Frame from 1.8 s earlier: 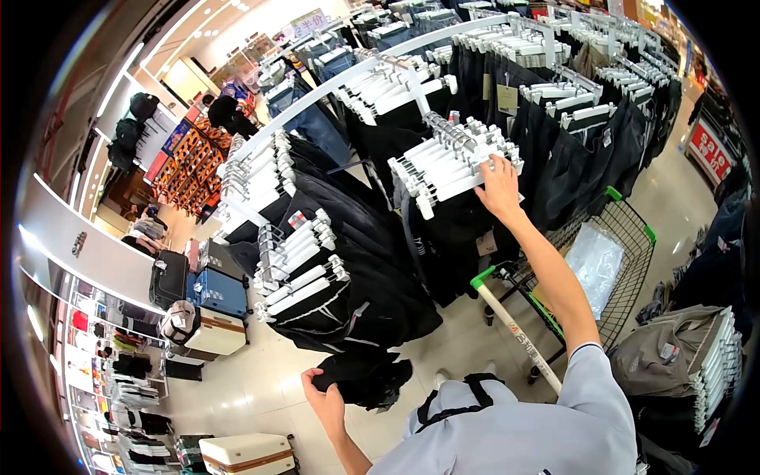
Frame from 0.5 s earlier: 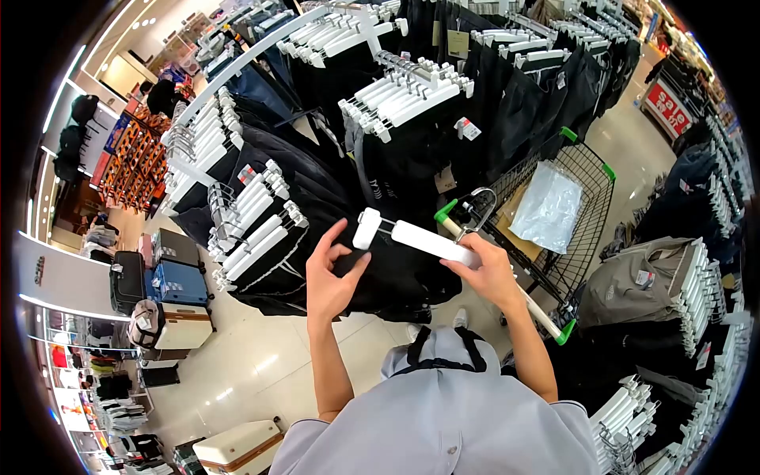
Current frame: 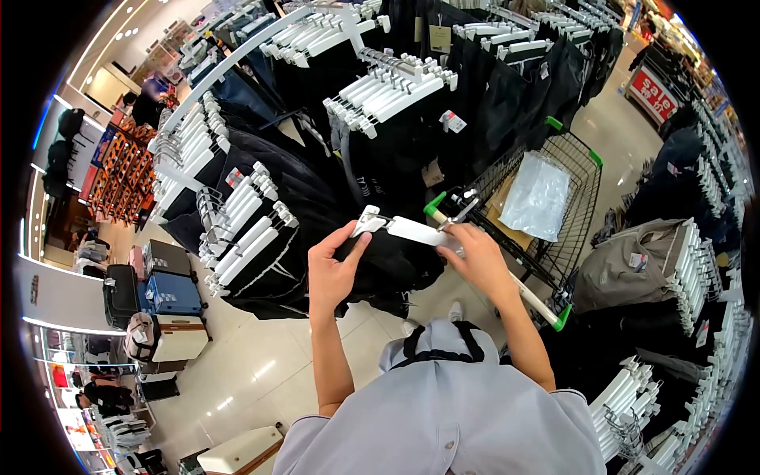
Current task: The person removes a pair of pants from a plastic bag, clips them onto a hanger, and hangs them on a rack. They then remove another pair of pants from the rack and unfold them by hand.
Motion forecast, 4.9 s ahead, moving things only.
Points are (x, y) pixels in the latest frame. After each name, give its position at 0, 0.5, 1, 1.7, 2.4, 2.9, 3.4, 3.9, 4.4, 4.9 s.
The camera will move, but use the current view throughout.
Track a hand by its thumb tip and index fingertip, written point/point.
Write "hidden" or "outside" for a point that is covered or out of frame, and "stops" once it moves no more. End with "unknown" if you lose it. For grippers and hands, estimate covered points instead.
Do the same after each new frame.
black pants: (394, 268) (399, 287) (389, 272) (390, 273) (391, 273) (382, 272) (382, 263) (389, 258) (387, 278) (402, 287)
white clip hanger: (418, 233) (416, 236) (438, 231) (422, 234) (415, 220) (426, 229) (378, 213) (380, 218) (362, 248) (374, 261)
left hand: (367, 236)/(360, 223) (386, 248)/(380, 231) (367, 244)/(356, 238) (382, 230)/(378, 226) (362, 239)/(350, 224) (353, 246)/(339, 227) (294, 242)/(291, 230) (297, 244)/(303, 233) (336, 280)/(324, 271) (400, 269)/(396, 239)
right hand: (441, 250)/(450, 233) (395, 242)/(391, 226) (412, 226)/(416, 213) (395, 237)/(403, 218) (427, 257)/(436, 257) (410, 252)/(416, 219) (456, 247)/(461, 231) (453, 233)/(452, 215) (416, 255)/(418, 244) (413, 264)/(412, 254)

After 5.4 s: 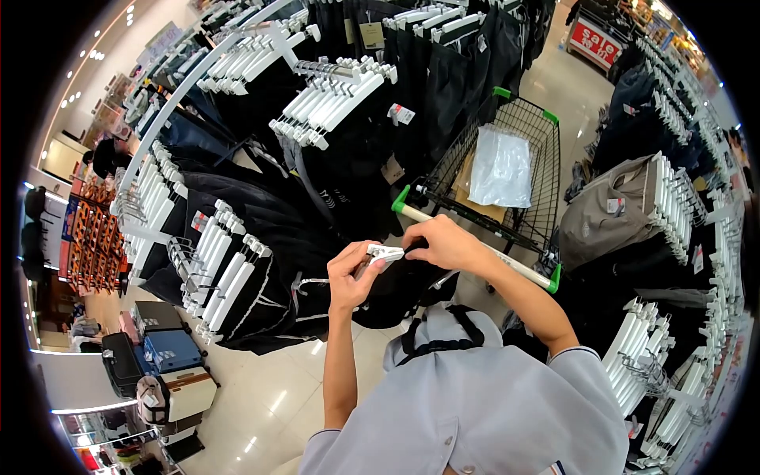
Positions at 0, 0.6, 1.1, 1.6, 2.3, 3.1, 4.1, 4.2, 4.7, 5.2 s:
black pants: (394, 291) (402, 284) (413, 275) (391, 299) (387, 279) (341, 238) (369, 161) (369, 158) (382, 153) (382, 153)
white clip hanger: (360, 267) (364, 273) (363, 277) (329, 294) (320, 268) (315, 192) (354, 121) (355, 119) stops
left hand: (381, 258)/(380, 244) (392, 261)/(388, 245) (404, 257)/(399, 239) (406, 259)/(398, 240) (376, 250)/(352, 219) (267, 253)/(267, 250) (311, 146)/(308, 153) (313, 147)/(311, 155) (331, 166)/(316, 164) (395, 194)/(376, 206)
right hand: (410, 257)/(405, 245) (424, 255)/(421, 246) (424, 247)/(420, 242) (395, 269)/(387, 248) (359, 252)/(354, 244) (354, 150)/(351, 150) (386, 97)/(387, 97) (386, 94)/(386, 95) (508, 207)/(518, 207) (552, 264)/(554, 254)

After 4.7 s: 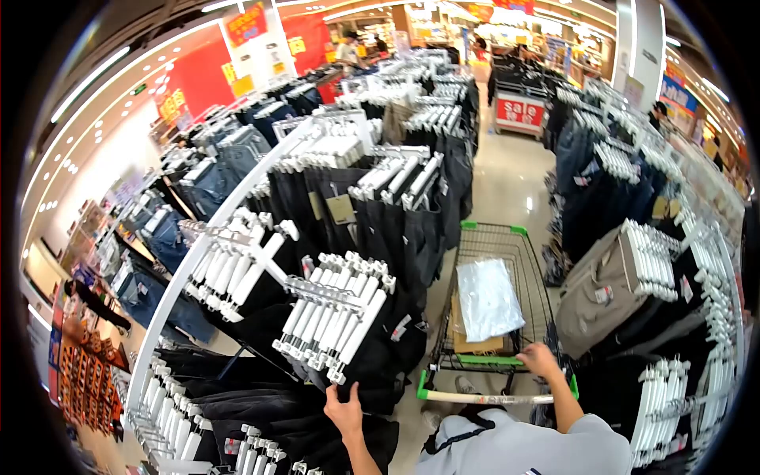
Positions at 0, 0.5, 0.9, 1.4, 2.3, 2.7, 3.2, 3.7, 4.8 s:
shopping cart with green trim: (490, 311) (489, 315) (495, 320) (499, 316) (503, 280) (506, 265) (511, 257) (510, 255) (498, 250)
left hand: (355, 384)/(339, 385) (419, 388)/(400, 399) (437, 386)/(430, 398) (446, 374)/(436, 383) (453, 308)/(444, 315) (462, 282)/(455, 287) (470, 265)/(463, 272) (468, 259)/(462, 266) (458, 274)/(451, 282)
right hand: (518, 357)/(526, 351) (568, 379)/(566, 372) (574, 371)/(582, 368) (570, 359)/(572, 363) (569, 319)/(571, 320) (569, 296)/(572, 300) (571, 281)/(573, 285) (568, 287)/(570, 289) (486, 195)/(484, 190)

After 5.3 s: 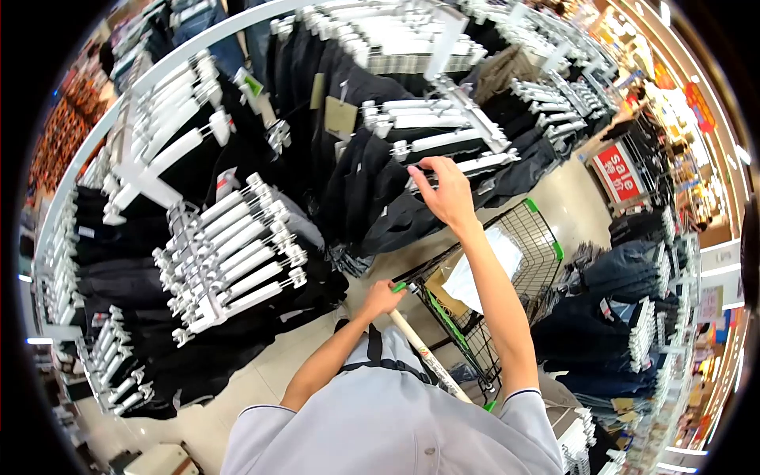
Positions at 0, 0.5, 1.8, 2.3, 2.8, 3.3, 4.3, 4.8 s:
dark gray drawstring pants: (416, 216) (416, 219) (434, 214) (429, 220) (420, 225) (430, 214) (425, 220) (385, 260)
left hand: (405, 290)/(392, 288) (394, 255)/(379, 236) (419, 209)/(413, 204) (418, 208)/(414, 205) (409, 206)/(408, 208) (415, 214)/(413, 216) (406, 230)/(402, 234) (391, 244)/(382, 245)
right hand: (414, 171)/(425, 166) (410, 160)/(423, 179) (408, 159)/(420, 177) (411, 161)/(422, 178) (412, 153)/(423, 171) (498, 169)/(491, 177) (502, 151)/(493, 165) (445, 241)/(448, 238)

